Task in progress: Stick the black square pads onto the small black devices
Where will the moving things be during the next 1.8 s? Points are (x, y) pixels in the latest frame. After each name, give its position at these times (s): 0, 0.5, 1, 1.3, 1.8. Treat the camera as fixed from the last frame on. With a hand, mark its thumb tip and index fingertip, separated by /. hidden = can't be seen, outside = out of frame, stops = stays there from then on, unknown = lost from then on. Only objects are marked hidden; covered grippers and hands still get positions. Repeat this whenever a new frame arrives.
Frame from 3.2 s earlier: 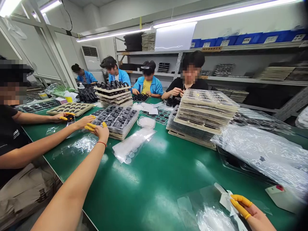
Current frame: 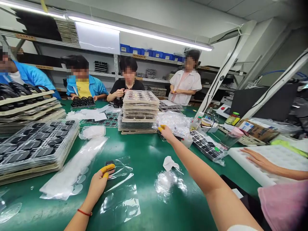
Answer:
small white wiping cloth: (170, 164) (170, 164) (170, 164) (170, 167) (190, 161)
right hand: (160, 126)/(161, 125) (173, 123)/(172, 124) (165, 140)/(163, 138) (172, 161)/(168, 160) (171, 187)/(163, 164)

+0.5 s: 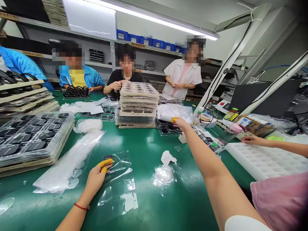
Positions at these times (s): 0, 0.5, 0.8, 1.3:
small white wiping cloth: (168, 157) (168, 157) (167, 162) (187, 155)
right hand: (171, 118)/(171, 118) (163, 135)/(161, 133) (169, 155)/(165, 155) (168, 181)/(161, 158)

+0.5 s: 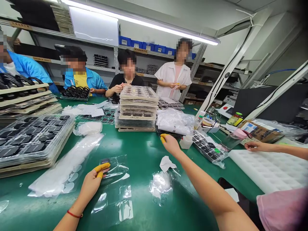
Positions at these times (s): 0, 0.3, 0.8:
small white wiping cloth: (167, 164) (166, 168) (187, 162)
right hand: (162, 139)/(160, 137) (168, 161)/(165, 160) (166, 189)/(159, 164)

